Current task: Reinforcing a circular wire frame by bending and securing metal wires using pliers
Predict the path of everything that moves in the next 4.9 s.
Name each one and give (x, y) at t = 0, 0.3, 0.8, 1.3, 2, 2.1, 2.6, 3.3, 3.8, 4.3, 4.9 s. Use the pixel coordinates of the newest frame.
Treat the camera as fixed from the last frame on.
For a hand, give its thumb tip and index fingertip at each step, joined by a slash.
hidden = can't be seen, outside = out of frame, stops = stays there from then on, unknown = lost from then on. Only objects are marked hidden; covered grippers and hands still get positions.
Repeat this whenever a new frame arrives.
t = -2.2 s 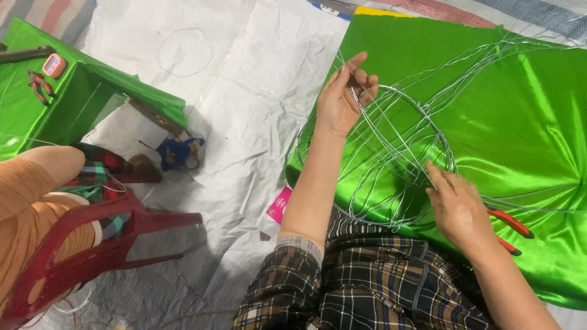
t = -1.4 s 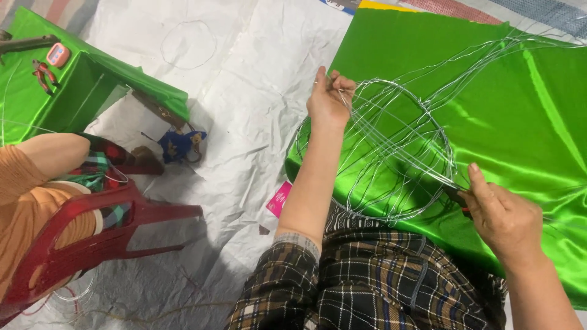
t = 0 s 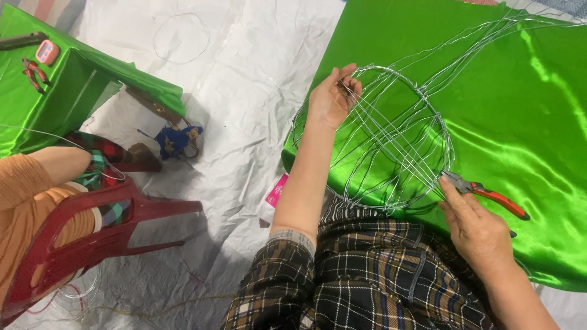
bundle of cut wires: (394, 140) (395, 141) (397, 144) (394, 145) (399, 148) (399, 149) (433, 121) (409, 123) (393, 99) (396, 95) (385, 39)
left hand: (334, 68)/(351, 68) (339, 73)/(349, 65) (344, 62)/(366, 74) (345, 68)/(360, 62) (367, 87)/(386, 77) (369, 88)/(387, 78) (382, 103)/(403, 107) (437, 46)/(441, 74) (412, 16)/(407, 44) (395, 98)/(410, 119) (369, 17)/(377, 52)
right hand: (447, 203)/(447, 180) (449, 202)/(447, 178) (450, 207)/(447, 186) (449, 208)/(448, 187) (450, 202)/(453, 180) (448, 206)/(448, 186) (478, 195)/(482, 182) (464, 268)/(456, 253) (479, 233)/(476, 222) (427, 185)/(421, 175) (515, 205)/(526, 193)

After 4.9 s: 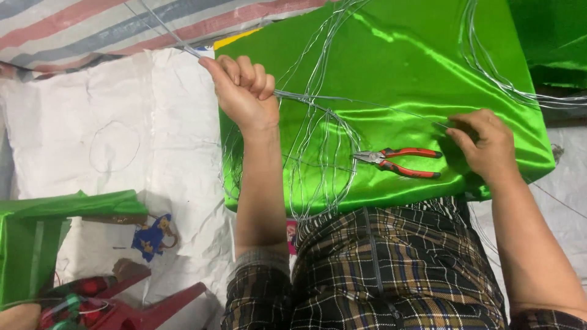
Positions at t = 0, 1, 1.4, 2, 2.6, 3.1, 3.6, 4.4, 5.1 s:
bundle of cut wires: (229, 72) (215, 82) (224, 82) (232, 90) (278, 77) (327, 62) (443, 73) (391, 105) (325, 100)
red-handled pliers: (390, 160) (399, 159) (367, 158) (370, 147) (386, 146) (482, 146) outside (480, 129) (491, 131)
left hand: (201, 64)/(231, 85) (214, 73)/(246, 92) (225, 75)/(256, 96) (243, 86)/(272, 106) (282, 80)/(309, 99) (338, 62)/(357, 74) (444, 75)/(466, 86) (423, 127)/(405, 115) (229, 160)/(218, 147)
right hand: (451, 133)/(454, 119) (402, 178)/(401, 175) (374, 191)/(359, 174) (370, 177)/(361, 154) (376, 164)/(370, 155) (463, 163)/(463, 134) (557, 189)/(572, 156) (477, 148)/(501, 113) (377, 175)/(376, 154)

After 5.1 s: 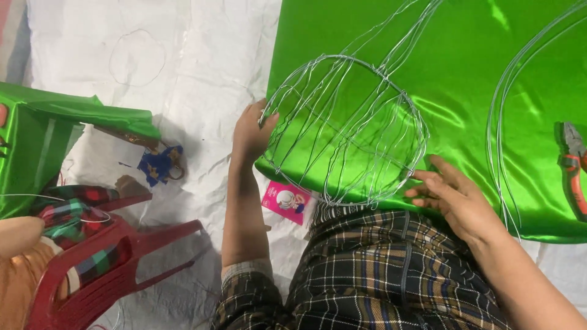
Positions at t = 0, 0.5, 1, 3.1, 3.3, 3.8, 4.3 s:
circular wire frame: (344, 130) (396, 135) (396, 145) (359, 112) (363, 122) (374, 137) (385, 140)
green satin cloth: (440, 101) (440, 101) (440, 101) hidden hidden (422, 88) (422, 88)
left hand: (274, 118)/(265, 102) (311, 153)/(310, 148) (340, 43)/(354, 59) (263, 35)/(266, 26) (265, 42)/(267, 35) (273, 47)/(273, 42) (310, 84)/(314, 81)
right hand: (429, 179)/(429, 156) (487, 137)/(486, 108) (491, 132)/(485, 94) unknown

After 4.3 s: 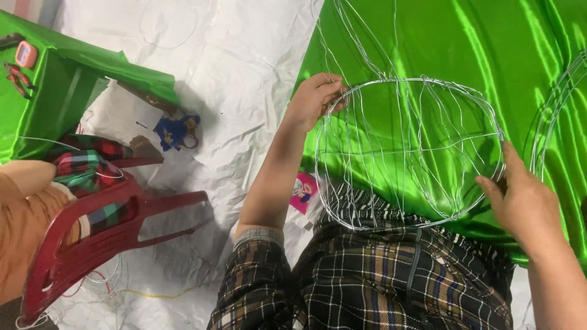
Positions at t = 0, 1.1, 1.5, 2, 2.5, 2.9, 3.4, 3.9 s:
circular wire frame: (409, 153) (406, 157) (405, 157) (402, 159) (401, 156) (398, 153) (396, 154) (393, 156)
left hand: (336, 84)/(340, 80) (354, 80)/(364, 72) (367, 84)/(366, 72) (369, 86)/(362, 78) (393, 72)/(372, 67) (385, 64)/(377, 71) (373, 54)/(378, 58) (367, 58)/(369, 61)
right hand: (481, 181)/(511, 143) (477, 188)/(507, 151) (475, 187)/(505, 150) (476, 187)/(503, 151) (470, 185)/(498, 150) (463, 181)/(491, 145) (461, 182)/(488, 147) (460, 181)/(486, 147)

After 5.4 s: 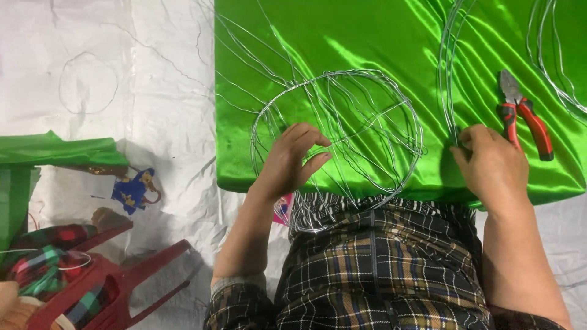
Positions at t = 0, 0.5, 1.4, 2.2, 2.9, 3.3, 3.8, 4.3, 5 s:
bundle of cut wires: (447, 60) (439, 56) (430, 43) stops
single wire strand: hidden hidden (463, 81) (435, 6) (313, 20) (295, 23) (294, 22) (276, 21) (303, 9)
left hand: (327, 155)/(324, 146) (328, 171)/(325, 163) (329, 169)/(329, 162) (322, 92)/(310, 78) (314, 90)/(316, 83) (303, 49)/(288, 40) (305, 53)/(308, 52) (312, 52)/(309, 52) (325, 46)/(317, 46)
right hand: (457, 151)/(469, 141) (466, 148)/(475, 143) (490, 149)/(485, 138) (422, 72)/(427, 64) (320, 48)/(315, 37) (318, 57)/(308, 50) (325, 67)/(315, 47) (340, 83)/(333, 64) (338, 95)/(332, 63)

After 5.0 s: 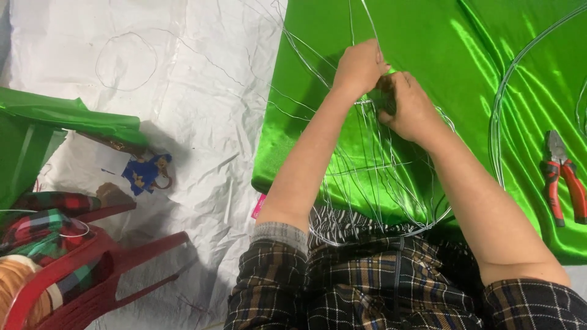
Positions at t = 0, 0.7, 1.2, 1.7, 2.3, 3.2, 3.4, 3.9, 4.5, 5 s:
single wire strand: (373, 29) (373, 31) (374, 34) (365, 28) (354, 28) (385, 37) (384, 37) (377, 37) stops
left hand: (384, 68)/(376, 66) (376, 64)/(371, 68) (376, 69)/(372, 76) (374, 61)/(371, 74) (368, 63)/(368, 75) (374, 70)/(372, 61) (387, 78)/(375, 80) (382, 82)/(382, 86) (380, 80)/(383, 74) (386, 65)/(386, 65)
right hand: (386, 118)/(388, 86) (383, 118)/(387, 94) (388, 111)/(384, 93) (386, 110)/(393, 105) (380, 116)/(385, 111) (377, 99)/(380, 103) (375, 101)/(378, 102) (383, 103)/(380, 101) (386, 103)/(387, 104) (390, 97)/(393, 94)

